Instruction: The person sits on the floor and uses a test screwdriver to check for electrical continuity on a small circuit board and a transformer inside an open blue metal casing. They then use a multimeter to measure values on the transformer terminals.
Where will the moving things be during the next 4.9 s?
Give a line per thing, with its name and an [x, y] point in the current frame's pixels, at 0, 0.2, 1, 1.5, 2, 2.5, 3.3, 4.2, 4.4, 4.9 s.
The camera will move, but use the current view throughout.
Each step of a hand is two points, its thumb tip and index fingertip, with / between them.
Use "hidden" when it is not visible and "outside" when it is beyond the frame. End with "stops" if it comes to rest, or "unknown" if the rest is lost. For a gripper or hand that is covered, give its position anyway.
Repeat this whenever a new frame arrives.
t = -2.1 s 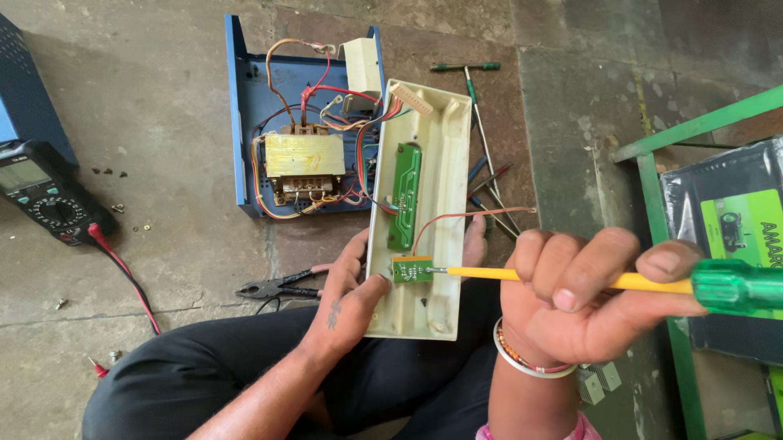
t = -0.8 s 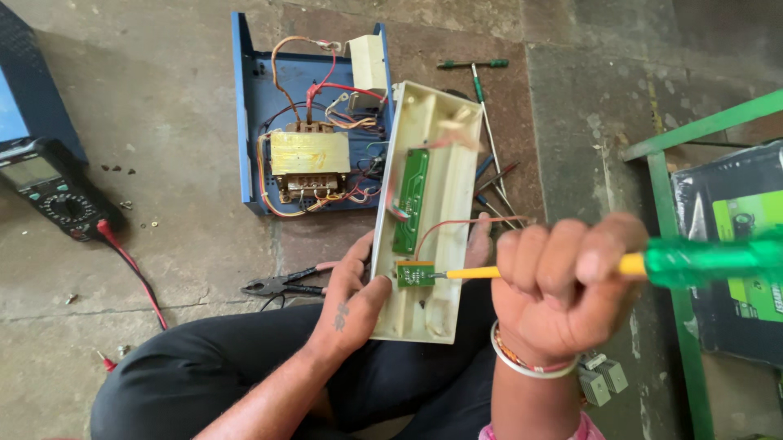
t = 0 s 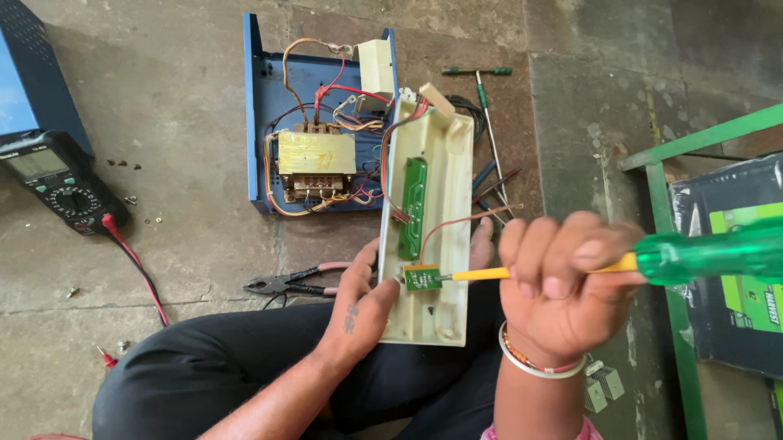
yellow screwdriver with green handle: [626, 263] [628, 267] [636, 237] [664, 277] [421, 237] [412, 234] [392, 219] [389, 217] [391, 213] [393, 212]
cream plastic front panel with green board: [426, 220] [430, 222] [419, 203] [407, 184] [365, 151] [358, 153] [346, 149] [343, 148] stops
small switch circuit board with red wire: [422, 279] [424, 279] [413, 267] [404, 255] [373, 236] [378, 241] [384, 233] [374, 225] [376, 221] [377, 219]
left hand: [393, 286]/[400, 237] [394, 286]/[400, 239] [384, 279]/[384, 222] [374, 272]/[377, 208] [345, 245]/[346, 194] [339, 243]/[339, 189] [327, 238]/[322, 178] stops
right hand: [631, 280]/[585, 251] [638, 282]/[587, 253] [663, 256]/[587, 236] [726, 289]/[635, 261] [402, 255]/[402, 214] [393, 259]/[396, 221] [394, 260]/[390, 221] [394, 240]/[390, 221] [397, 234]/[391, 220] [395, 230]/[397, 220]

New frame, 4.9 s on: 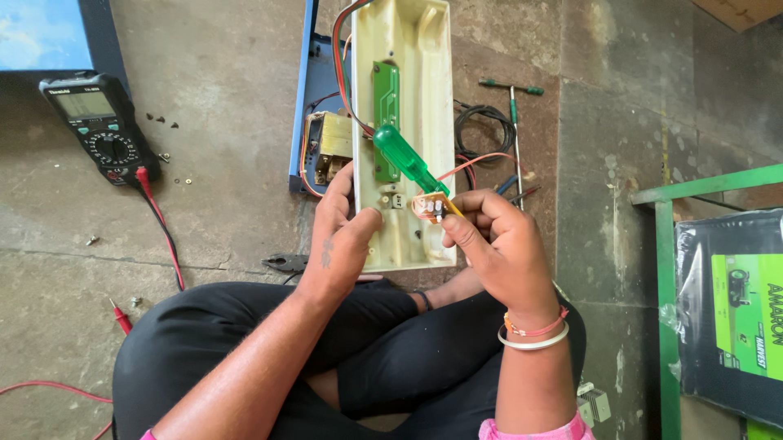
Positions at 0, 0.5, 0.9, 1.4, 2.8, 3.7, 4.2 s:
yellow screwdriver with green handle: [447, 202] [451, 195] [450, 198] [454, 198] [440, 198] [435, 193] [431, 191]
small switch circuit board with red wire: [429, 207] [434, 199] [427, 204] [426, 205] [417, 204] stops
right hand: [447, 219]/[446, 210] [456, 211]/[451, 197] [448, 214]/[448, 200] [448, 217]/[451, 197] [436, 215]/[437, 203] [432, 212]/[434, 201] [428, 210]/[428, 198]

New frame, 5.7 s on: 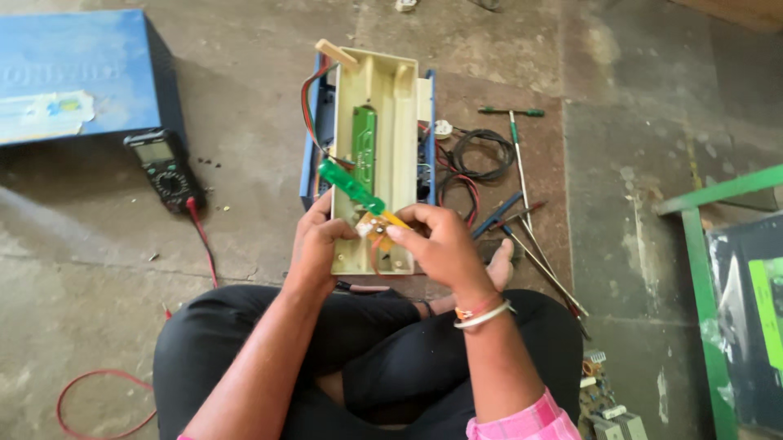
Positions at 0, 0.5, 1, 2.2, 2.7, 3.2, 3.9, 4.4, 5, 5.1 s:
yellow screwdriver with green handle: [387, 215] [559, 176] [571, 179] [459, 184] [429, 184] [529, 250] [499, 259] [498, 260] [504, 261] [505, 261]
cream plastic front panel with green board: [376, 161] [243, 143] [245, 164] [257, 183] stops
small switch circuit board with red wire: [373, 227] [537, 174] [552, 173] [434, 194] [379, 193] [346, 183] [341, 183] stops
left hand: [349, 234]/[357, 189] [260, 207]/[253, 173] [252, 210]/[244, 182] [370, 204]/[365, 185] [378, 214]/[383, 208] [347, 197]/[342, 174] [343, 198]/[338, 176] stops
right hand: [389, 229]/[388, 223] [553, 185]/[543, 175] [569, 184]/[551, 178] [452, 203]/[447, 197] [423, 204]/[427, 193] [557, 230]/[460, 216] [483, 230]/[432, 215] [471, 226]/[427, 219] [479, 225]/[437, 216] [482, 226]/[437, 218]

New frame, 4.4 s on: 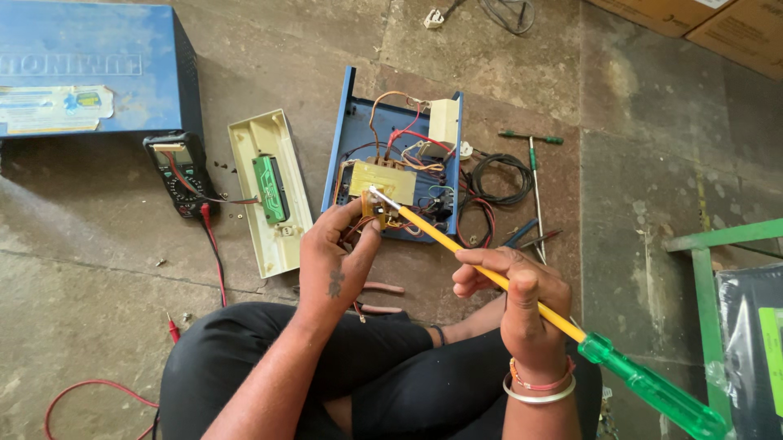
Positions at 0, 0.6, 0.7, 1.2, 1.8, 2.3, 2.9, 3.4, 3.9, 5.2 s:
yellow screwdriver with green handle: [548, 313] [553, 314] [554, 314] [562, 304] [580, 296] [572, 302] [565, 302] [492, 291] [634, 284] [520, 300]
small switch circuit board with red wire: [373, 208] [372, 209] [371, 207] [372, 203] [368, 202] [367, 200] [367, 198] [441, 247] [425, 240] [438, 271]
left hand: [374, 224]/[371, 200] [373, 222]/[368, 197] [373, 223]/[368, 197] [371, 222]/[368, 196] [368, 220]/[364, 194] [369, 219]/[364, 195] [370, 219]/[365, 195] [422, 266]/[437, 237] [419, 258]/[423, 237] [420, 288]/[430, 272]
right hand: [526, 277]/[468, 258] [534, 275]/[478, 255] [537, 277]/[477, 257] [547, 266]/[490, 248] [563, 240]/[529, 221] [543, 244]/[505, 229] [548, 259]/[505, 238] [450, 249]/[461, 228] [623, 224]/[627, 219] [466, 266]/[464, 253]

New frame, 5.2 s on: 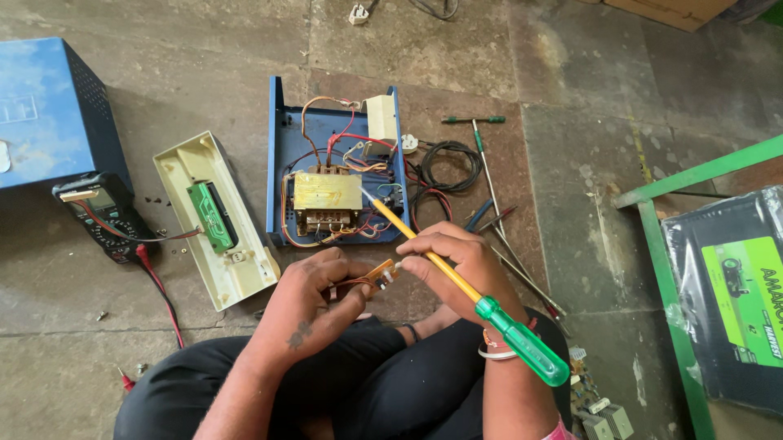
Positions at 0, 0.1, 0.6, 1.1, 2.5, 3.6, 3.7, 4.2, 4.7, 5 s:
yellow screwdriver with green handle: [465, 287] [455, 288] [464, 285] [450, 298] [450, 287] [472, 270] [464, 272] [458, 276] [439, 290] [442, 296]
small switch circuit board with red wire: [380, 274] [381, 273] [379, 269] [379, 273] [389, 250] [377, 248] [376, 247] [387, 257] [384, 260] [388, 266]
left hand: [365, 294]/[374, 276] [367, 292]/[374, 278] [364, 287]/[371, 270] [360, 286]/[371, 266] [377, 286]/[386, 257] [355, 263]/[363, 246] [355, 262]/[362, 246] [371, 272]/[375, 257] [370, 280]/[377, 256] [371, 289]/[381, 260]
right hand: [407, 263]/[404, 250] [398, 268]/[396, 255] [399, 255]/[403, 249] [397, 278]/[400, 265] [395, 260]/[394, 244] [425, 229]/[413, 237] [415, 237]/[409, 235] [416, 239]/[411, 224] [396, 267]/[392, 240] [396, 271]/[394, 250]

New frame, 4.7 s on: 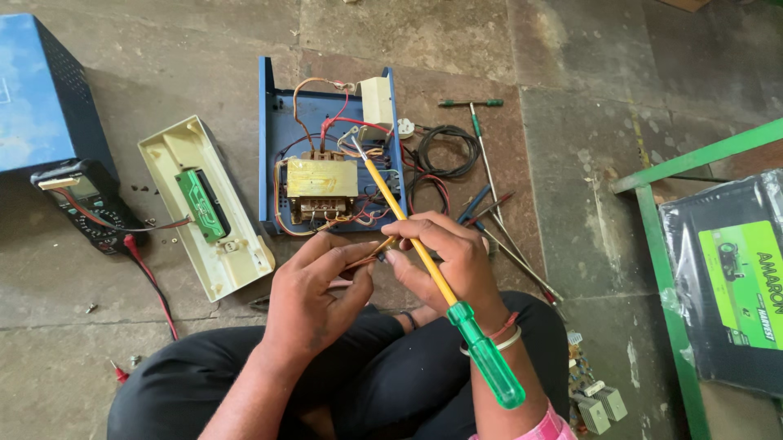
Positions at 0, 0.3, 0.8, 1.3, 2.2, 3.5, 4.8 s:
yellow screwdriver with green handle: [438, 279] [441, 285] [497, 264] [532, 320] [518, 315] [485, 330] [508, 294]
small switch circuit board with red wire: [380, 248] [385, 254] [382, 246] [307, 210] [295, 219] [288, 209] [290, 223]
left hand: [367, 269]/[373, 244] [368, 278]/[378, 249] [359, 260]/[366, 244] [290, 229]/[293, 210] [293, 244]/[278, 220] [284, 232]/[274, 210] [271, 233]/[280, 220]
right hand: [393, 256]/[389, 227] [393, 259]/[391, 238] [457, 224]/[440, 218] [481, 285]/[464, 281] [465, 284]/[443, 282] [421, 287]/[409, 287] [458, 265]/[435, 273]

